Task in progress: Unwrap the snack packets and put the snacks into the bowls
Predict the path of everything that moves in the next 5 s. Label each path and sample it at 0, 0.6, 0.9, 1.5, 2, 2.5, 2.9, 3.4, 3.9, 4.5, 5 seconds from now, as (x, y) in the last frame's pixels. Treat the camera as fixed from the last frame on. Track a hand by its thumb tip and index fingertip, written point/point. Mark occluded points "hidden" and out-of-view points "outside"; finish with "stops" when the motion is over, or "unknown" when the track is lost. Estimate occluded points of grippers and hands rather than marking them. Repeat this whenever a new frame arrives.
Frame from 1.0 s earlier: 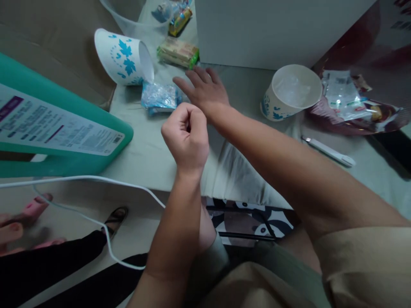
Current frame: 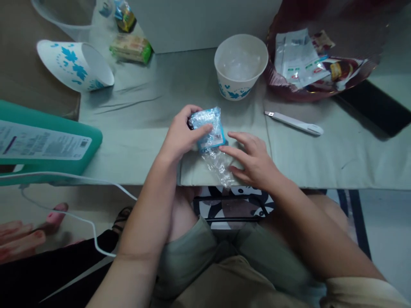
stack of blue snack packets: (209, 129) (228, 134) (232, 131) (234, 132) (231, 134) (232, 133) (239, 133) (224, 127) (223, 149) (230, 157) (225, 161)
clear plastic wrap sheet: (213, 144) (234, 139) (240, 131) (235, 129) (231, 129) (232, 136) (240, 132) (226, 126) (227, 149) (232, 158) (232, 164)
white utility knife: (295, 123) (295, 123) (295, 123) (295, 123) (295, 123) (295, 123) (295, 123) (288, 123) (279, 133) (273, 152) (266, 144)
left hand: (210, 128)/(203, 116) (232, 132)/(226, 116) (241, 148)/(236, 129) (221, 121)/(212, 117) (218, 117)/(212, 124) (227, 134)/(219, 124) (238, 126)/(221, 125) (215, 112)/(206, 118) (229, 127)/(220, 133) (247, 137)/(237, 144) (245, 144)/(237, 149)
right hand: (232, 162)/(219, 148) (240, 140)/(232, 140) (249, 126)/(249, 122) (254, 118)/(254, 122) (245, 122)/(249, 110) (245, 129)/(247, 108) (266, 117)/(265, 111) (290, 130)/(289, 125) (292, 147)/(289, 140) (283, 139)/(272, 146) (264, 135)/(264, 139)

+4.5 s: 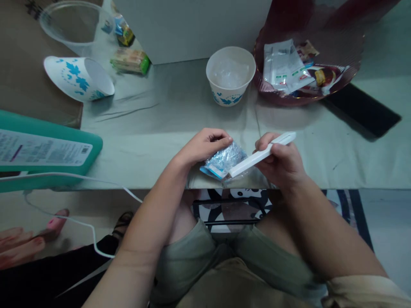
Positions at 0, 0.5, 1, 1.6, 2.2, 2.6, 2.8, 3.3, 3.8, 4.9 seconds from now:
stack of blue snack packets: (223, 161) (219, 165) (218, 142) (222, 143) (223, 145) (222, 138) (223, 137) (220, 139) (220, 139) (232, 141)
clear plastic wrap sheet: (227, 161) (227, 167) (220, 140) (224, 142) (225, 147) (237, 140) (242, 139) (223, 136) (223, 138) (197, 155)
white utility knife: (260, 156) (256, 147) (291, 122) (288, 119) (281, 118) stops
left hand: (238, 142)/(230, 148) (236, 148)/(230, 153) (213, 124)/(208, 128) (210, 133)/(209, 130) (223, 156)/(225, 126) (210, 133)/(210, 122) (210, 130)/(205, 113) (178, 113)/(169, 110) (185, 120)/(182, 124) (190, 149)/(183, 138)
right hand: (267, 143)/(261, 150) (254, 139)/(255, 142) (305, 114)/(301, 122) (290, 116)/(298, 118) (248, 151)/(254, 120) (271, 146)/(265, 148) (286, 139)/(272, 135) (257, 145)/(251, 146) (247, 161)/(242, 157) (216, 156)/(216, 124)

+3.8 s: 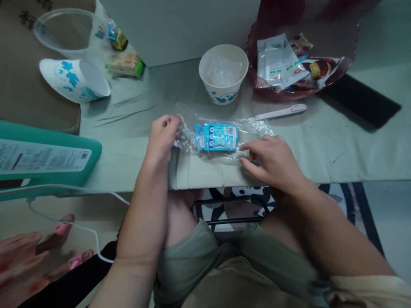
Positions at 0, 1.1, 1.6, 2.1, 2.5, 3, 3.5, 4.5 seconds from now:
stack of blue snack packets: (216, 138) (230, 140) (345, 94) (282, 55) stops
clear plastic wrap sheet: (220, 137) (193, 155) (217, 152) (205, 146) (209, 146) (221, 141) (210, 134) (222, 139)
left hand: (181, 121)/(178, 125) (187, 150)/(179, 139) (189, 138)/(182, 130) (188, 132)/(183, 124) (165, 133)/(157, 118) (210, 172)/(222, 154) (189, 148)/(199, 136) (177, 129)/(176, 135)
right hand: (245, 158)/(239, 154) (213, 155)/(212, 124) (296, 119)/(306, 84) (225, 157)/(214, 148) (220, 167)/(212, 158) (247, 143)/(244, 132) (250, 161)/(250, 166) (266, 129)/(271, 127)

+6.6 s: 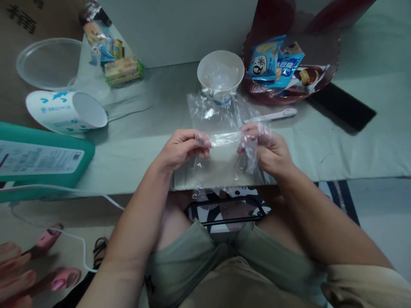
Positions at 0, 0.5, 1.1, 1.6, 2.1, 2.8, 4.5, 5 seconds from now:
clear plastic wrap sheet: (225, 139) (218, 153) (222, 149) (226, 140) (221, 156) (235, 135) hidden hidden
left hand: (207, 144)/(207, 146) (212, 145)/(197, 134) (201, 132)/(202, 125) (210, 136)/(209, 134) (202, 143)/(201, 154) (234, 144)/(229, 127) (194, 124)/(193, 128) (151, 115)/(144, 111)
right hand: (243, 142)/(240, 144) (254, 134)/(253, 121) (232, 147)/(235, 148) (237, 140)/(235, 130) (246, 139)/(242, 158) (236, 149)/(246, 147) unknown

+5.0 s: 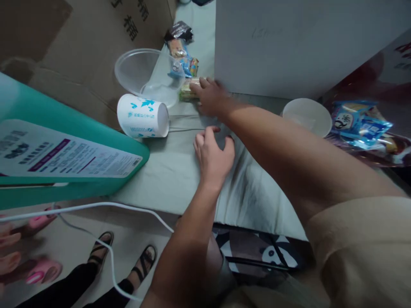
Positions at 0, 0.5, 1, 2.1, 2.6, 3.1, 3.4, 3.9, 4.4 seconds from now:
white utility knife: (342, 168) (342, 168) (342, 168) (327, 167) (316, 173) (296, 179) (325, 171) (352, 173) (352, 173)
green-edged wafer packet: (192, 90) (236, 146) (304, 179) (265, 156) (277, 159) (267, 150) (274, 158) (296, 180) (292, 175)
clear plastic wrap sheet: (192, 90) (236, 146) (301, 178) (261, 155) (272, 158) (261, 148) (268, 156) (289, 178) (285, 171)
left hand: (227, 138)/(223, 133) (211, 126)/(205, 123) (314, 176)/(294, 153) (275, 161)/(250, 140) (280, 164)/(266, 145) (275, 154)/(247, 137) (277, 160)/(253, 147) (285, 184)/(297, 161) (249, 153)/(248, 148)
right hand: (198, 105)/(191, 88) (240, 159)/(236, 144) (339, 178)/(314, 176) (335, 175)/(326, 166) (323, 174)/(315, 177) (301, 183)/(309, 191) (329, 176)/(326, 177) (321, 198)/(312, 173) (349, 190)/(333, 185)

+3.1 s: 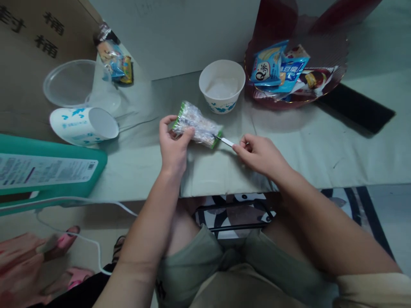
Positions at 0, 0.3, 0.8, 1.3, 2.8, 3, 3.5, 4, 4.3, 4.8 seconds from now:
white utility knife: (232, 145) (264, 130) (286, 124) stops
green-edged wafer packet: (198, 126) (208, 132) (226, 146) (227, 142) (228, 145) (228, 146) (229, 149) (232, 155) stops
clear plastic wrap sheet: (198, 126) (208, 132) (226, 146) (227, 141) (226, 140) (226, 144) (228, 152) (233, 166) (234, 171) (230, 174)
left hand: (195, 127)/(176, 119) (201, 133)/(185, 127) (220, 152)/(220, 127) (182, 133)/(178, 129) (204, 142)/(199, 136) (197, 138)/(199, 141) (202, 154)/(203, 156) (201, 187)/(201, 191) (198, 193)/(194, 197) (217, 140)/(216, 145)
right hand: (233, 147)/(242, 152) (262, 133)/(264, 135) (249, 155)/(232, 135) (279, 140)/(267, 141) (255, 145)/(248, 133) (254, 143)/(248, 144) (255, 158)/(251, 156) (252, 180)/(244, 174) (264, 188)/(267, 182) (240, 162)/(234, 148)

